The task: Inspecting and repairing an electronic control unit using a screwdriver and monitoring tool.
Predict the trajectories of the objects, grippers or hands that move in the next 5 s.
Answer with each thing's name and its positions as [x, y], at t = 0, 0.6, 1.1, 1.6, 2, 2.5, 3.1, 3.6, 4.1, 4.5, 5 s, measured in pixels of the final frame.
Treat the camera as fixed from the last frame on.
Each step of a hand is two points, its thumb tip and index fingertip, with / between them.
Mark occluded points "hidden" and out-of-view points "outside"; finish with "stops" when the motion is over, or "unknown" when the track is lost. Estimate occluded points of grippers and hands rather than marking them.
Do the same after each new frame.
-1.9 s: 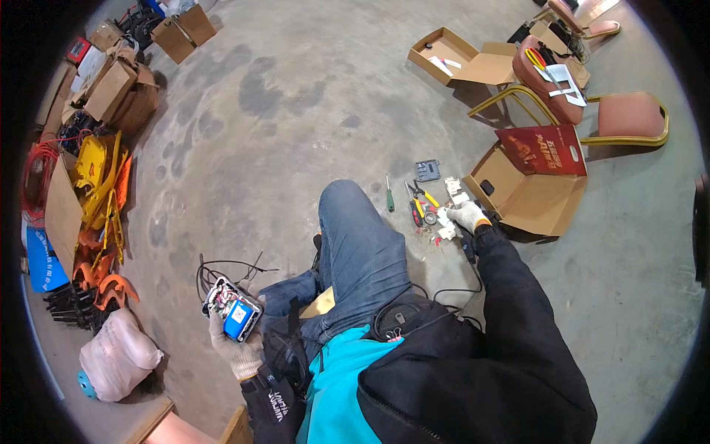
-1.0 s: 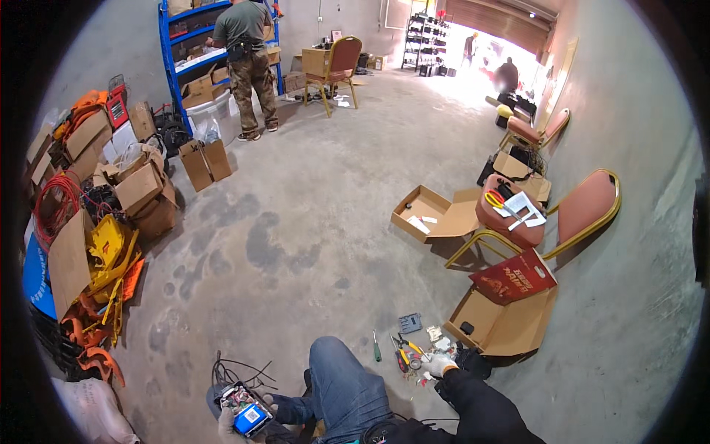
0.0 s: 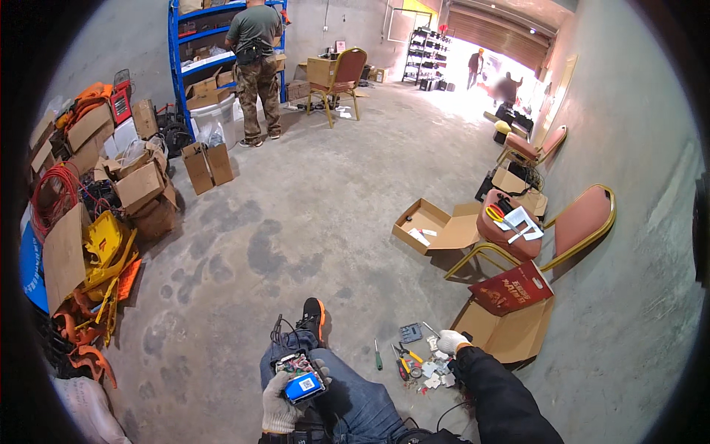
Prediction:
black control unit with blue battery and cables: [297, 377] [294, 357] [288, 345] [286, 349] [265, 373] [264, 405] [270, 345] [273, 344] [271, 344] [272, 355] [251, 383]
gray control unit cover: [410, 332] [410, 332] [410, 332] [410, 332] [410, 332] [410, 332] [395, 333] [385, 340] [379, 336] [378, 319] [379, 305]
screwdriver with red and black handle: [440, 337] [440, 322] [427, 317] [419, 338] [411, 343] [414, 343] [405, 337] [401, 347] [398, 343] [403, 326] [407, 318]
left hand: [281, 371]/[307, 360] [278, 350]/[300, 343] [272, 337]/[302, 337] [271, 342]/[302, 349] [248, 367]/[279, 366] [256, 393]/[284, 396] [259, 336]/[286, 348] [260, 337]/[288, 345] [258, 336]/[286, 344] [258, 349]/[278, 344] [227, 380]/[245, 362]
right hand: [438, 343]/[440, 343] [437, 329]/[440, 330] [425, 319]/[430, 319] [409, 343]/[418, 341] [404, 347]/[413, 348] [412, 346]/[417, 349] [398, 329]/[399, 334] [397, 340]/[396, 341] [387, 335]/[389, 340] [388, 320]/[388, 325] [392, 307]/[392, 312]

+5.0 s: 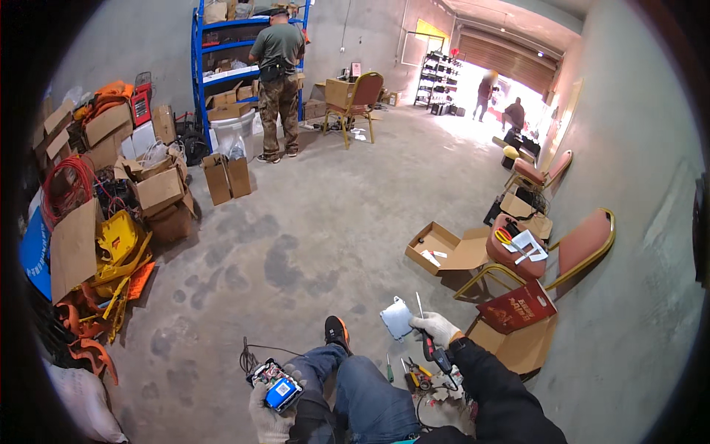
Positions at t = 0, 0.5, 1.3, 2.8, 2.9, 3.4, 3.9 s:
black control unit with blue battery and cables: [276, 386] [285, 396] [269, 408] [277, 417] [279, 411] [270, 404] [280, 398]
gray control unit cover: [398, 319] [392, 328] [373, 330] [330, 349] [328, 352] [302, 355] [306, 360]
screwdriver with red and black handle: [424, 331] [422, 337] [404, 338] [365, 349] [364, 352] [344, 355] [353, 363]
left hand: [253, 382]/[271, 367] [261, 395]/[279, 373] [250, 407]/[259, 385] [238, 417]/[263, 396] [240, 410]/[268, 391] [232, 404]/[257, 383] [242, 396]/[267, 380]
right hand: [410, 321]/[410, 326] [407, 329]/[405, 332] [387, 331]/[384, 329] [345, 348]/[345, 352] [344, 351]/[345, 355] [321, 355]/[322, 355] [328, 359]/[328, 355]

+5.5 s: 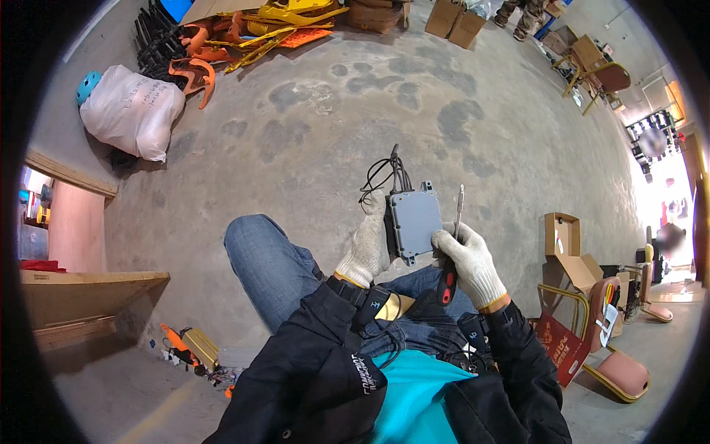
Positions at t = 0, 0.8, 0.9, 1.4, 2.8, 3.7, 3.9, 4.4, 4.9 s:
black control unit with blue battery and cables: [395, 225] [394, 227] [395, 227] [376, 238] [415, 229] [416, 239] [413, 243] [406, 253] [400, 245]
gray control unit cover: [416, 223] [416, 225] [417, 224] [396, 234] [477, 216] [458, 226] [448, 234] [434, 239] [430, 230]
screwdriver with red and black handle: [454, 246] [454, 245] [454, 245] [442, 250] [495, 243] [487, 231] [485, 232] [473, 237] [470, 237]
left hand: [369, 190]/[417, 195] [398, 207]/[419, 203] [398, 207]/[419, 203] [370, 211]/[401, 208] [392, 203]/[424, 207] [404, 211]/[429, 219] [408, 214]/[429, 222] [407, 227]/[426, 223] [398, 224]/[415, 219]
right hand: [437, 235]/[434, 235] [435, 236]/[439, 242] [435, 236]/[439, 242] [431, 238]/[428, 242] [514, 217]/[474, 213] [470, 222]/[465, 212] [466, 224]/[461, 214] [461, 238]/[444, 215] [461, 222]/[454, 207]

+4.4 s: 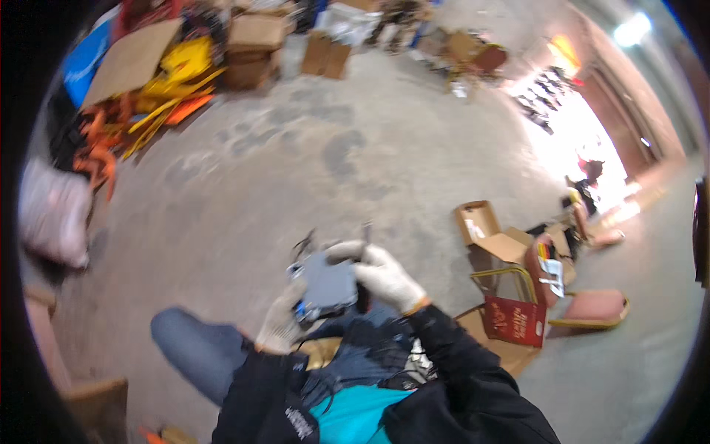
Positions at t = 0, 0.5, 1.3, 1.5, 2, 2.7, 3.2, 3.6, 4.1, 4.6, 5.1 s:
black control unit with blue battery and cables: [311, 302] [304, 296] [312, 288] [313, 290] [317, 289] [315, 287] [315, 287] [309, 283] [311, 284] [311, 285] [320, 292]
screwdriver with red and black handle: [365, 268] [365, 267] [342, 277] [351, 285] [350, 284] [352, 287] [352, 284] [351, 286] [356, 284] [362, 274] [362, 274]
left hand: [301, 279]/[322, 268] [293, 278]/[312, 267] [290, 266]/[326, 261] [294, 265]/[326, 260] [299, 267]/[330, 262] [296, 268]/[326, 260] [296, 266]/[329, 260] [322, 282]/[327, 262] [334, 288]/[328, 267] [328, 289]/[317, 259] [317, 272]/[318, 269]
right hand: [354, 272]/[330, 257] [349, 257]/[341, 244] [320, 297]/[346, 254] [321, 301]/[346, 256] [319, 297]/[346, 253] [321, 297]/[341, 254] [318, 289]/[341, 254] [319, 291]/[341, 253] [329, 279]/[338, 265] [339, 258]/[336, 264] [338, 262]/[333, 262]

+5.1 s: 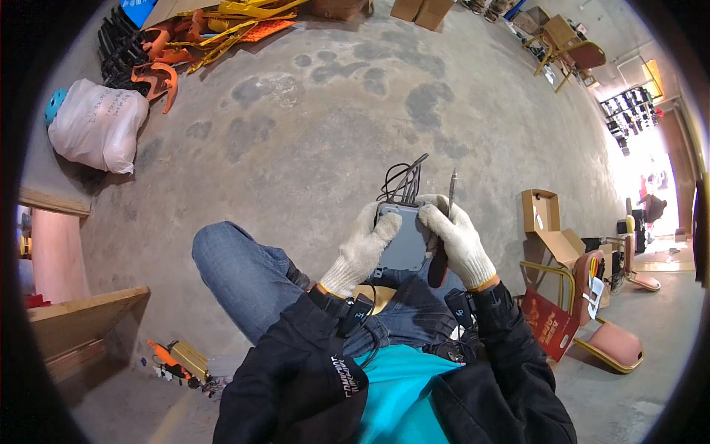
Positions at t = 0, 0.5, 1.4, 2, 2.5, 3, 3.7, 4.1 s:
black control unit with blue battery and cables: [396, 236] [399, 241] [391, 233] [383, 232] [389, 223] [392, 211] [405, 215] [403, 216]
gray control unit cover: [402, 240] [379, 233] [392, 231] [399, 227] [401, 217] [407, 203] [421, 203] [420, 205]
screwdriver with red and black handle: [446, 229] [439, 231] [439, 234] [441, 228] [431, 236] [442, 241] stops
left hand: [399, 215]/[397, 211] [362, 198]/[395, 211] [374, 207]/[391, 205] [378, 211]/[395, 185] [369, 205]/[398, 192] [412, 240]/[399, 195] [432, 253]/[406, 191] [430, 249]/[407, 200]
right hand: [426, 209]/[417, 208] [420, 213]/[403, 207] [410, 231]/[406, 226] [410, 223]/[426, 198] [396, 246]/[413, 188] [402, 250]/[419, 192] [410, 252]/[424, 190] [409, 254]/[421, 193]

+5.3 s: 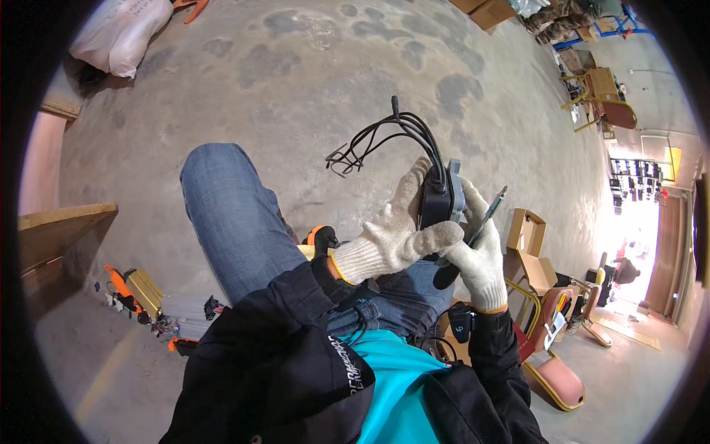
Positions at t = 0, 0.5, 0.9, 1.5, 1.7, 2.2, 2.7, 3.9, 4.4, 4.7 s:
black control unit with blue battery and cables: [437, 202] [438, 202] [440, 204] [441, 204] [440, 204] [438, 206] [433, 222] [428, 223] [431, 222] [433, 219]
gray control unit cover: [456, 195] [459, 195] [461, 197] [462, 197] [461, 197] [457, 200] [452, 218] [445, 223] [450, 222] [453, 216]
left hand: [459, 238]/[422, 165] [460, 241]/[428, 164] [463, 243]/[433, 162] [462, 244]/[433, 165] [463, 246]/[428, 163] [450, 250]/[425, 160] [436, 197]/[431, 164] [432, 196]/[415, 173] [438, 194]/[425, 182] [447, 206]/[434, 174]
right hand: [435, 236]/[460, 182] [441, 234]/[464, 182] [440, 236]/[462, 184] [440, 240]/[463, 181] [439, 240]/[463, 184] [436, 243]/[459, 187] [446, 230]/[461, 183] [446, 218]/[450, 190] [441, 227]/[451, 190] [442, 240]/[458, 192]

